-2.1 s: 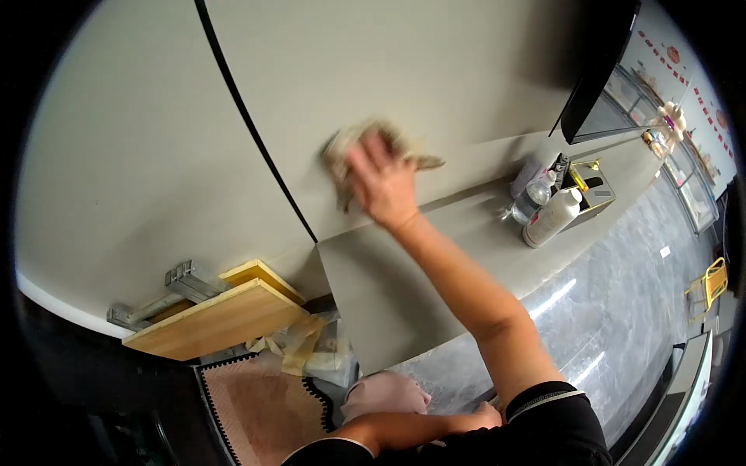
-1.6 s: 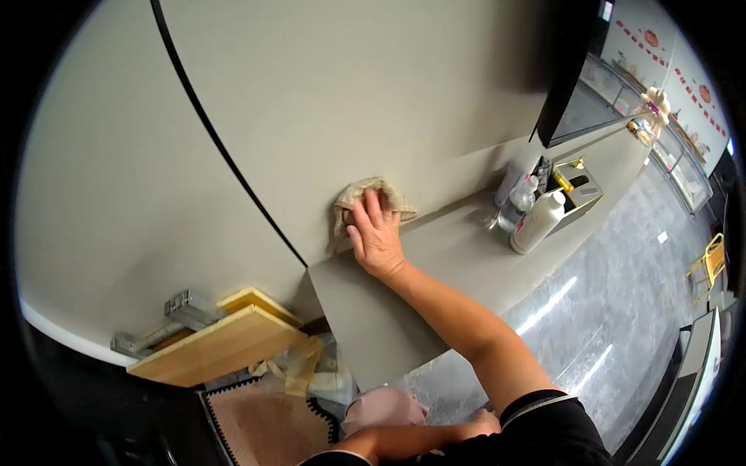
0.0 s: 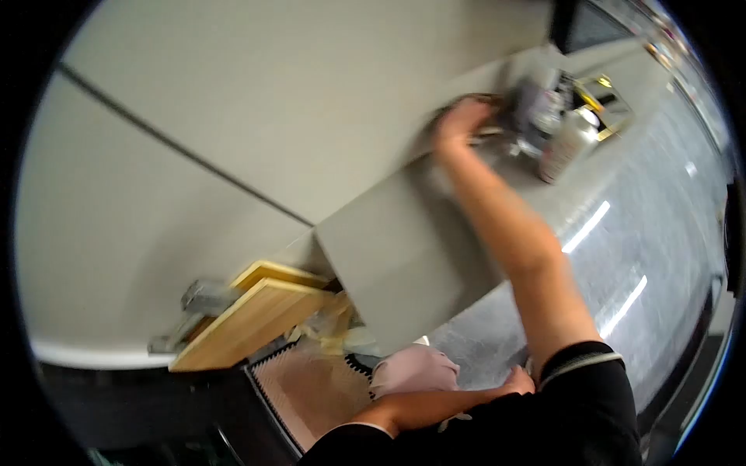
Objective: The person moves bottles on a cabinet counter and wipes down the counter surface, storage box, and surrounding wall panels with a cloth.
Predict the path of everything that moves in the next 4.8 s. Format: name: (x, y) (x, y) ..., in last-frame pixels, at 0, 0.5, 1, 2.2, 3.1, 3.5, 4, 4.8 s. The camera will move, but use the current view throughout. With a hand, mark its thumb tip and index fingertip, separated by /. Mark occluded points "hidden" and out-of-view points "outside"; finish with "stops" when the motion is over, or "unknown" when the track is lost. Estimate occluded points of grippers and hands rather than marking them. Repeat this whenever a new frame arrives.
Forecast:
beige cleaning cloth: (472, 116) (481, 111) (482, 114) (392, 201) (466, 255) (531, 221) stops
white plastic bottle: (568, 146) (568, 146) (568, 146) (568, 146) (568, 146) (556, 144) (536, 142) (318, 208)
left hand: (527, 391)/(523, 390) (535, 383)/(534, 383) (543, 379)/(548, 377) (533, 404)/(534, 395) (527, 399)/(530, 390) (515, 403)/(520, 392) (519, 395)/(521, 387) (523, 392)/(525, 383)
right hand: (456, 118)/(469, 116) (476, 125)/(484, 106) (474, 98)/(478, 99) (366, 227)/(372, 196) (461, 287)/(452, 256) (565, 171)/(589, 163) (506, 161)/(538, 136) (345, 240)/(355, 186)

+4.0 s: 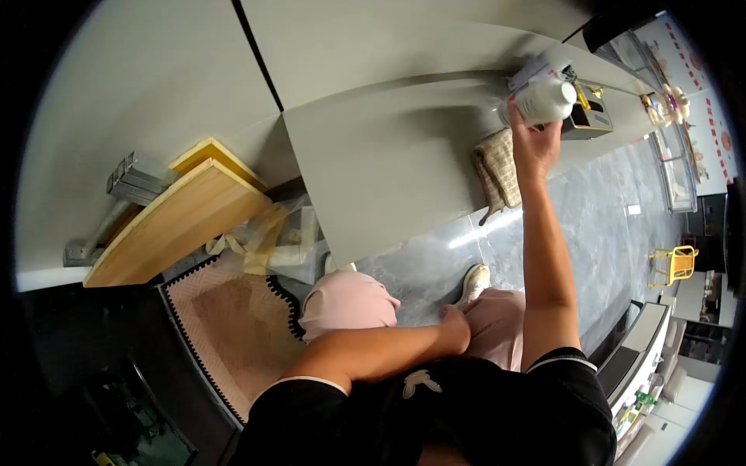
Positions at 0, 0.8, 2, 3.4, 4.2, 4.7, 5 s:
beige cleaning cloth: (498, 171) (498, 171) (498, 171) (498, 171) (469, 133) (518, 186) (577, 215)
white plastic bottle: (541, 101) (306, 86) stops
clear plastic bottle: (529, 99) (529, 99) (354, 81) stops
left hand: (453, 341)/(454, 334) (457, 338)/(457, 330) (456, 338)/(454, 335) (462, 340)/(458, 335) (462, 338)/(457, 339) (472, 349)/(466, 343) (581, 210)/(579, 201)
right hand: (510, 104)/(542, 98) (330, 123)/(361, 71) (348, 101)/(379, 51) (414, 72)/(441, 45) (426, 112)/(436, 96) (512, 163)/(516, 156) (587, 204)/(571, 188)

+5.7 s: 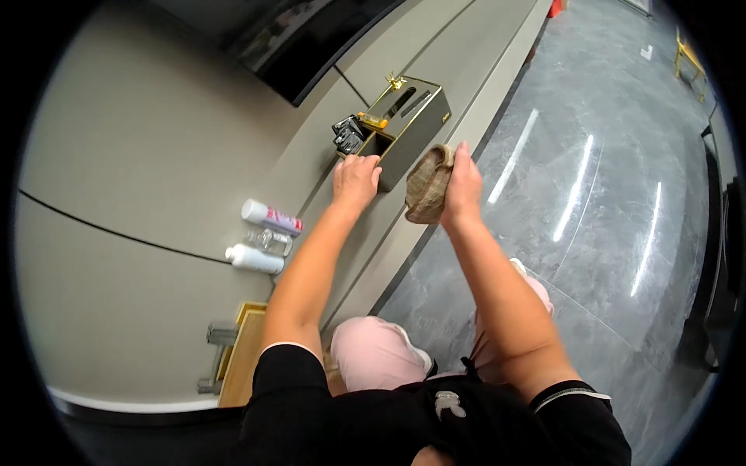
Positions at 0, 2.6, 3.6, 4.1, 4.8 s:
beige cleaning cloth: (428, 184) hidden (331, 208) (342, 204) (326, 198)
gray storage box with gold trim: (397, 128) hidden (378, 210) (382, 205) (371, 206)
small orange tube: (372, 120) (372, 120) (372, 120) (372, 120) (339, 191)

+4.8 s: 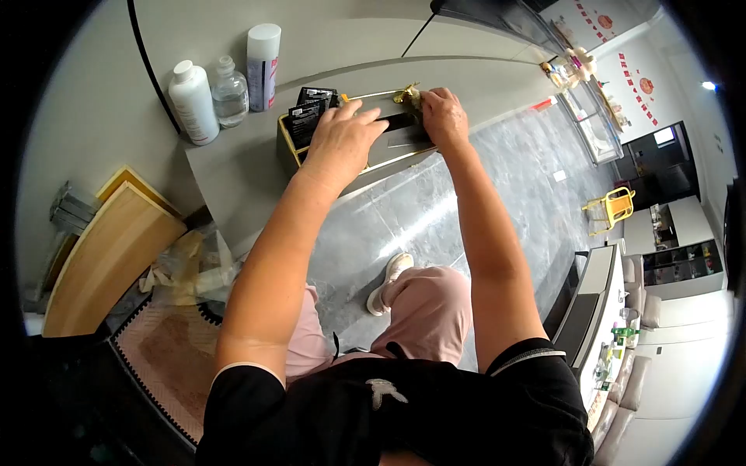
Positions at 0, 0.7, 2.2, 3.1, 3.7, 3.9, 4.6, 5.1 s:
beige cleaning cloth: (418, 107) (401, 105) (463, 178) (423, 202) (425, 199) (428, 195) (424, 189) (414, 144)
gray storage box with gold trim: (367, 137) (358, 138) (360, 146) (362, 142) (362, 141) (361, 141) (359, 140) (352, 144)
small orange tube: (345, 100) (325, 124) hidden hidden (287, 126) stops
left hand: (368, 135)/(381, 119) (352, 159)/(359, 152) (340, 126)/(339, 112) (348, 125)/(344, 118) (370, 150)/(363, 135) (371, 150)/(364, 137) (377, 156)/(368, 147) (349, 119)/(342, 116)
right hand: (426, 102)/(423, 96) (412, 104)/(410, 101) (459, 139)/(461, 126) (423, 165)/(419, 139) (414, 157)/(406, 139) (409, 159)/(404, 140) (414, 154)/(411, 144) (399, 85)/(398, 82)

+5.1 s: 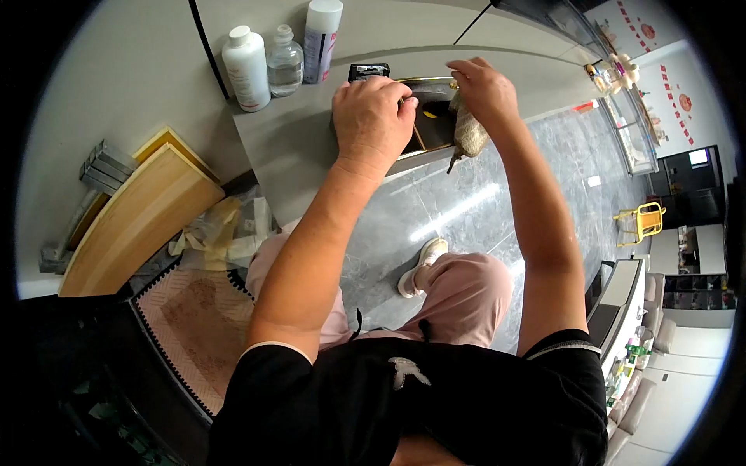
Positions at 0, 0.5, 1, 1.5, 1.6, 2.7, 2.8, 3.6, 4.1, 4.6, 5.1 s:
beige cleaning cloth: (469, 130) (415, 152) (427, 133) (477, 130) (484, 135) (429, 137) (452, 140) (408, 153) (323, 191) (379, 162) (412, 155)
gray storage box with gold trim: (410, 123) (415, 121) (415, 121) (415, 121) (415, 121) (312, 121) stops
left hand: (411, 99)/(404, 94) (398, 81)/(393, 76) (405, 85)/(402, 83) (425, 107)/(408, 112) (424, 121)/(401, 126) (277, 178)/(270, 165) (277, 178)/(271, 162) (412, 165)/(420, 150) (310, 219)/(341, 188) (363, 184)/(391, 155) (389, 178)/(423, 157)
right hand: (458, 71)/(456, 68) (441, 148)/(432, 127) (440, 122)/(431, 107) (483, 112)/(480, 105) (485, 119)/(482, 111) (461, 120)/(458, 111) (481, 124)/(480, 116) (508, 157)/(498, 144) (519, 181)/(510, 169) (545, 196)/(537, 182) (553, 199)/(546, 186)

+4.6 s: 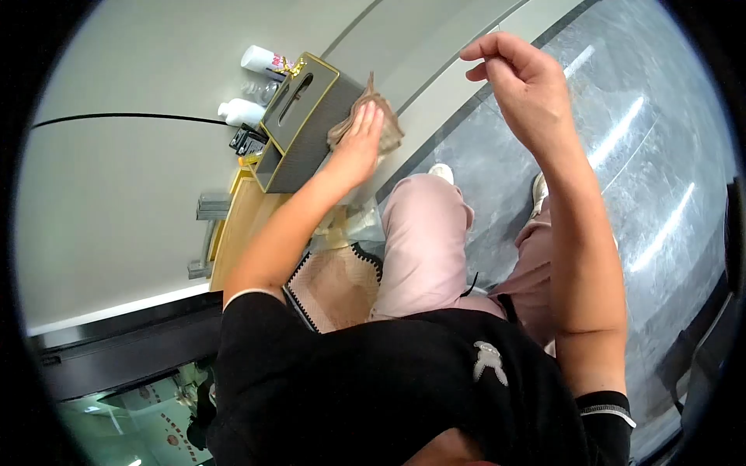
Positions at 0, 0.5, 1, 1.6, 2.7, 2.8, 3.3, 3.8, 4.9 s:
beige cleaning cloth: (371, 123) (403, 99) (337, 189) (363, 180) (389, 164) (411, 141) (387, 144) (442, 94) (427, 116)
left hand: (369, 148)/(376, 112) (399, 130)/(411, 95) (348, 210)/(355, 185) (359, 198)/(380, 178) (380, 189)/(399, 176) (398, 169)/(416, 154) (378, 174)/(400, 154) (431, 121)/(451, 102) (426, 141)/(439, 119)
right hand: (498, 62)/(470, 52) (542, 59)/(519, 47) (596, 102)/(575, 83) (614, 118)/(596, 99) (591, 105)/(577, 96) (584, 100)/(569, 91) (564, 110)/(548, 98) (552, 80)/(542, 71) (580, 39)/(572, 32)

